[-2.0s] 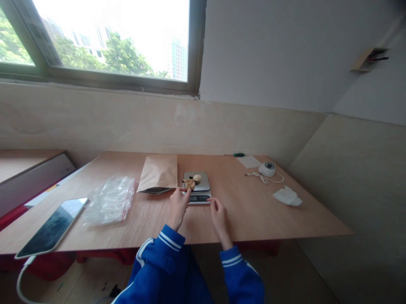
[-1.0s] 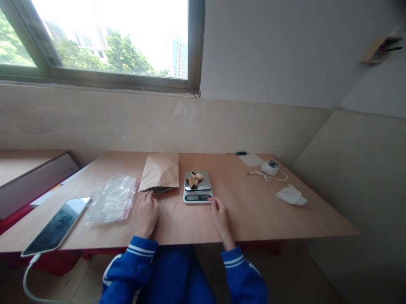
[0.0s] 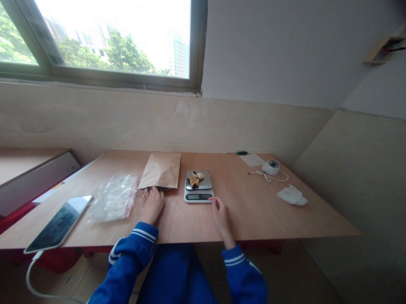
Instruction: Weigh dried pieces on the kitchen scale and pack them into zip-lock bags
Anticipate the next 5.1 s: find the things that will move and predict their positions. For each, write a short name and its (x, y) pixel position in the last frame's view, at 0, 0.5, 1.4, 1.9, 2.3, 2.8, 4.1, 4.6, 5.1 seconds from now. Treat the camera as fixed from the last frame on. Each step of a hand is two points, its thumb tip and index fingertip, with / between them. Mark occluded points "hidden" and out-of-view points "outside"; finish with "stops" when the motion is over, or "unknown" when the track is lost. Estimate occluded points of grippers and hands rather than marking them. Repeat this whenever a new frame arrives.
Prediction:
round cream dried slice: hidden hidden hidden (159, 193) (201, 186) (204, 182) stops
left hand: (160, 194)/(159, 191) (166, 189)/(159, 190) unknown

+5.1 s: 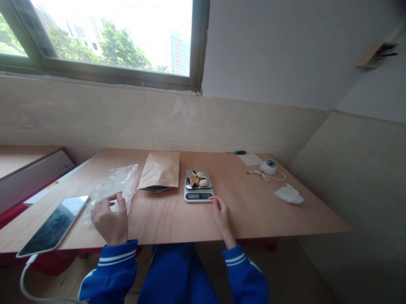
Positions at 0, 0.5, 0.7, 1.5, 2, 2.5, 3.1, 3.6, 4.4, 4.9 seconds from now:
clear zip-lock bag: (121, 187) (178, 187) (176, 185) (171, 192) (175, 197) stops
tan dried piece with dark edge: (194, 182) (194, 182) (194, 182) (194, 182) (194, 182) (194, 181) (194, 180) (187, 178) (172, 188) hidden
round cream dried slice: (204, 182) (204, 182) (204, 182) (203, 182) (178, 187) hidden hidden hidden hidden hidden
left hand: (121, 196)/(121, 196) (185, 210)/(185, 208) (185, 206)/(185, 209) (171, 199)/(173, 202) (172, 199)/(175, 192) (170, 201)/(175, 200) (170, 199)/(172, 188) (170, 198)/(171, 188) (170, 199)/(174, 199) (170, 199)/(174, 201)
right hand: (214, 200)/(208, 201) (189, 199)/(183, 200) (189, 200)/(186, 202) (202, 185)/(204, 179) (181, 185)/(179, 183) (185, 185)/(182, 183) (193, 183)/(191, 174) (192, 177)/(193, 176) (196, 178)/(193, 171) (198, 179)/(200, 175)

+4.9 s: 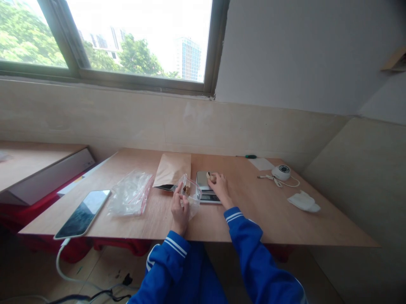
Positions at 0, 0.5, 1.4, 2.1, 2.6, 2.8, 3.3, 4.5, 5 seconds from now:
clear zip-lock bag: (189, 196) (189, 197) (193, 195) (208, 209) (211, 215) (213, 211) (212, 203) stops
pale oval dried slice: (213, 178) (190, 180) hidden hidden hidden hidden hidden hidden hidden
left hand: (184, 197)/(187, 199) (184, 197)/(187, 196) (180, 194)/(178, 186) (191, 204)/(191, 202) (194, 207)/(195, 209) (195, 203)/(195, 206) (193, 194)/(193, 195) stops
right hand: (209, 180)/(210, 176) (194, 181)/(193, 180) (206, 189)/(202, 185) (224, 202)/(225, 203) (232, 212)/(229, 212) (234, 207)/(232, 207) (232, 198)/(228, 197) stops

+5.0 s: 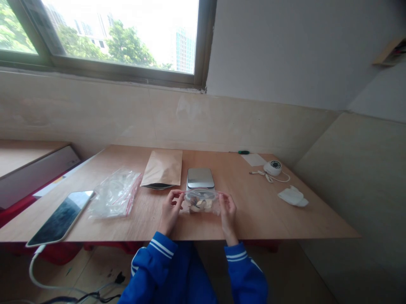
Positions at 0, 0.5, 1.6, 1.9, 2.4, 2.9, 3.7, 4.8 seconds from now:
clear zip-lock bag: (201, 201) (199, 202) (199, 205) (198, 206) (192, 206) (190, 209) (190, 207) (193, 207)
left hand: (183, 195)/(183, 195) (183, 195)/(183, 192) (189, 198)/(189, 197) stops
right hand: (221, 196)/(218, 194) (217, 196)/(215, 195) (212, 199)/(212, 198) (214, 198)/(214, 192) (195, 196)/(192, 203) (190, 199)/(188, 197) (192, 195)/(188, 198) (193, 198)/(192, 202)

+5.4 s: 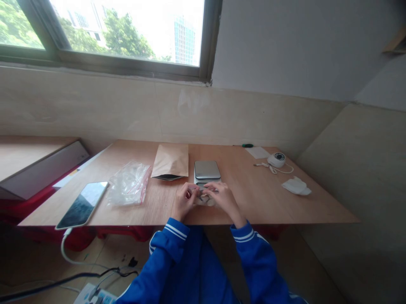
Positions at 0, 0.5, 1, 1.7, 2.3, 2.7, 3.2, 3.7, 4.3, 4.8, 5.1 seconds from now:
clear zip-lock bag: (204, 195) (204, 195) (203, 194) (203, 194) (204, 196) (206, 197) (246, 187) (241, 183) (236, 173) stops
left hand: (197, 188)/(197, 188) (197, 188)/(196, 189) (196, 188)/(196, 188) (196, 188)/(196, 188) (195, 187)/(194, 187) (190, 186)/(195, 189) (188, 184)/(193, 193) (182, 181)/(189, 189) (167, 181)/(163, 171) (167, 173)/(170, 170) (168, 175)/(170, 172)
right hand: (205, 189)/(204, 190) (210, 188)/(207, 191) (208, 187)/(209, 189) (208, 188)/(207, 189) (213, 189)/(211, 194) (225, 190)/(218, 192) (255, 176)/(256, 172) (233, 185)/(239, 178) (217, 201)/(218, 190) (173, 196)/(168, 182) (179, 190)/(174, 190)

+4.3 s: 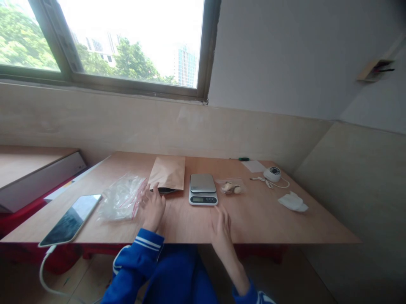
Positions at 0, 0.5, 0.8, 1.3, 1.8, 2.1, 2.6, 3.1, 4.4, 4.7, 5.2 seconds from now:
brown kraft paper pouch: (167, 174) (170, 176) (169, 180) stops
left hand: (163, 195)/(159, 184) (163, 186)/(165, 183) (164, 188)/(166, 185) (165, 193)/(165, 192) (163, 193)/(163, 191) stops
right hand: (211, 217)/(213, 205) (167, 211)/(163, 196) (174, 205)/(169, 204) (171, 199)/(168, 196) (173, 205)/(168, 202) (175, 208)/(168, 206) (211, 175)/(211, 177) (177, 207)/(167, 205) (204, 184)/(199, 182) (201, 186)/(196, 183) (165, 205)/(163, 196)

